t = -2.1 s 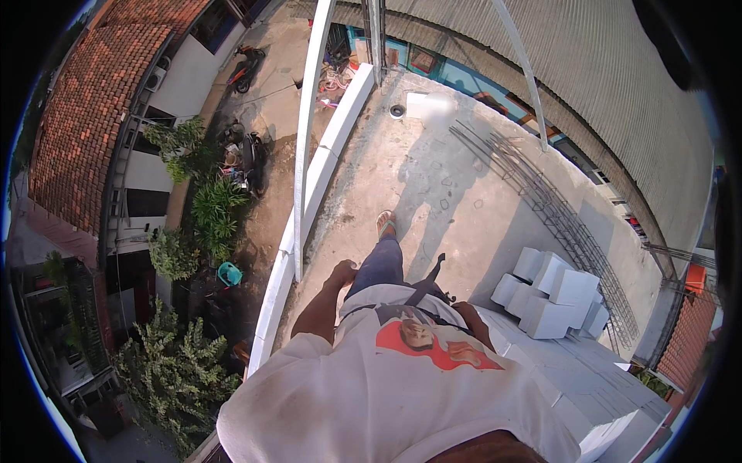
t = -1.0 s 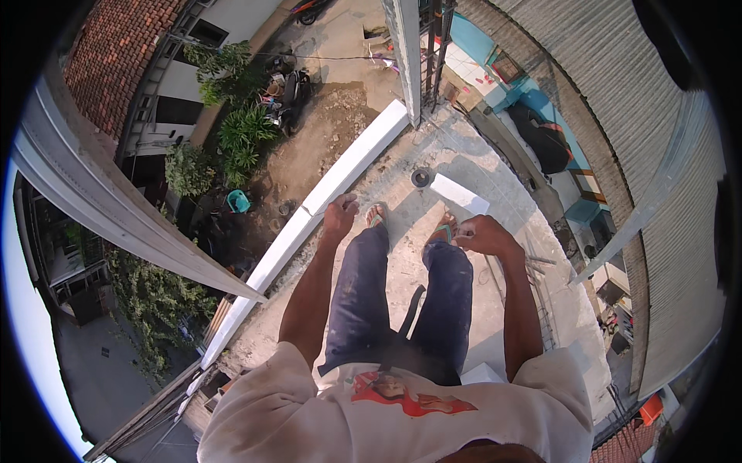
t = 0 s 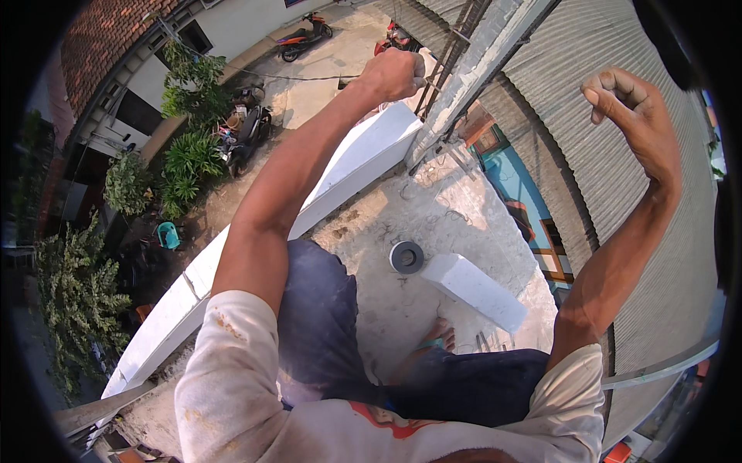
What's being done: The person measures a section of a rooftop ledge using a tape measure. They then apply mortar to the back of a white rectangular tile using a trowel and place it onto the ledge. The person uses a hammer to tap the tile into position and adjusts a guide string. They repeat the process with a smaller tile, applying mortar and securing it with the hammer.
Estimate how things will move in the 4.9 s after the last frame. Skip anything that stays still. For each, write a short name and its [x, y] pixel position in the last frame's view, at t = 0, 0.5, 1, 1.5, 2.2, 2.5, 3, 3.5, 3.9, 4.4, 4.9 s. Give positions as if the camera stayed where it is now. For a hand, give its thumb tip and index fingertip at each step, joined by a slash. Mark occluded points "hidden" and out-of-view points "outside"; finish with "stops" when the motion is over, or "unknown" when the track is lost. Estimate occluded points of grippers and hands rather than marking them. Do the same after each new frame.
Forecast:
thin white guide string: hidden hidden hidden [458, 94] [451, 98] [425, 146] [429, 118] [424, 96] [423, 99] [420, 99] [417, 97]
left hand: [419, 82]/[414, 78] [433, 84]/[420, 83] [435, 77]/[412, 80] [426, 84]/[424, 86] [403, 83]/[407, 90] [406, 148]/[407, 148] [405, 149]/[410, 124] [404, 105]/[391, 108] [407, 100]/[401, 101] [409, 101]/[404, 105] [388, 100]/[388, 98]
right hand: [586, 92]/[593, 100] [566, 86]/[571, 92] [540, 90]/[546, 96] [508, 103]/[518, 109] [484, 117]/[489, 122] [442, 130]/[437, 137] [437, 118]/[438, 123] [442, 98]/[445, 94] [439, 105]/[439, 101] [441, 109]/[432, 105] [449, 115]/[438, 112]

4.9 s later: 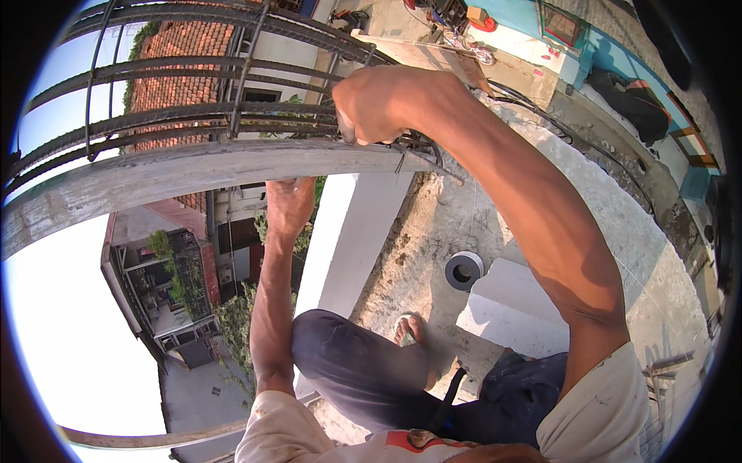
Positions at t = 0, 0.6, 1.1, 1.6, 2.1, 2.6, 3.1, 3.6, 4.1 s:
thin white guide string: [333, 139] [272, 138] [213, 290] [147, 273] [83, 206] [84, 233] [76, 235] [75, 246] [133, 307]
left hand: [316, 164]/[319, 157] [270, 164]/[268, 151] [227, 162]/[227, 141] [113, 168]/[110, 154] [99, 211]/[99, 203] [106, 239]/[107, 240] [107, 219]/[103, 222] [109, 216]/[104, 218] [103, 286]/[68, 284]
right hand: [370, 133]/[365, 134] [300, 131]/[301, 125] [239, 121]/[250, 108] [116, 106]/[137, 80] [80, 89]/[101, 54] [64, 99]/[87, 57] [52, 131]/[73, 80] [53, 172]/[78, 131] [55, 199]/[83, 177]

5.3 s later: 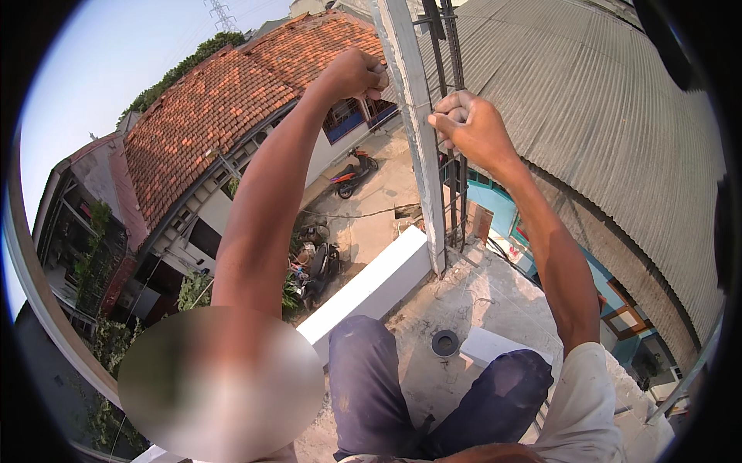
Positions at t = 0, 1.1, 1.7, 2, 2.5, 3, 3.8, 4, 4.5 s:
thin white guide string: [415, 105] [393, 117] [393, 117] [393, 117] [393, 117] [393, 117] [393, 117] [393, 117] hidden
left hand: [381, 78]/[383, 79] [369, 80]/[371, 76] [370, 65]/[392, 75] [396, 67]/[413, 79] [406, 78]/[417, 84] [412, 78]/[417, 74] [387, 89]/[402, 87] [384, 103]/[396, 99] [364, 127]/[355, 89]
right hand: [433, 118]/[441, 116] [460, 280]/[462, 267] [463, 303]/[467, 298] [473, 312]/[478, 308] [483, 324]/[488, 321] [486, 333]/[491, 329] [472, 384]/[472, 359] [475, 367]/[477, 356] [501, 420]/[516, 405]

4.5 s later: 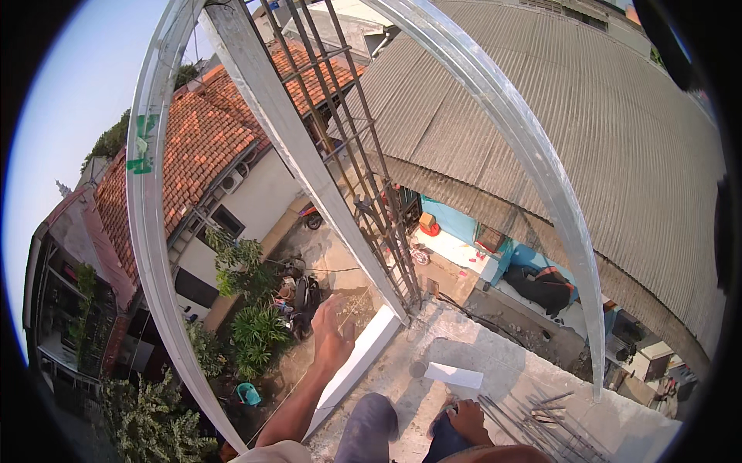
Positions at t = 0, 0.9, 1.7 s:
left hand: [350, 324]/[342, 304] outside outside
right hand: [446, 413]/[455, 404] [408, 448]/[409, 444] outside

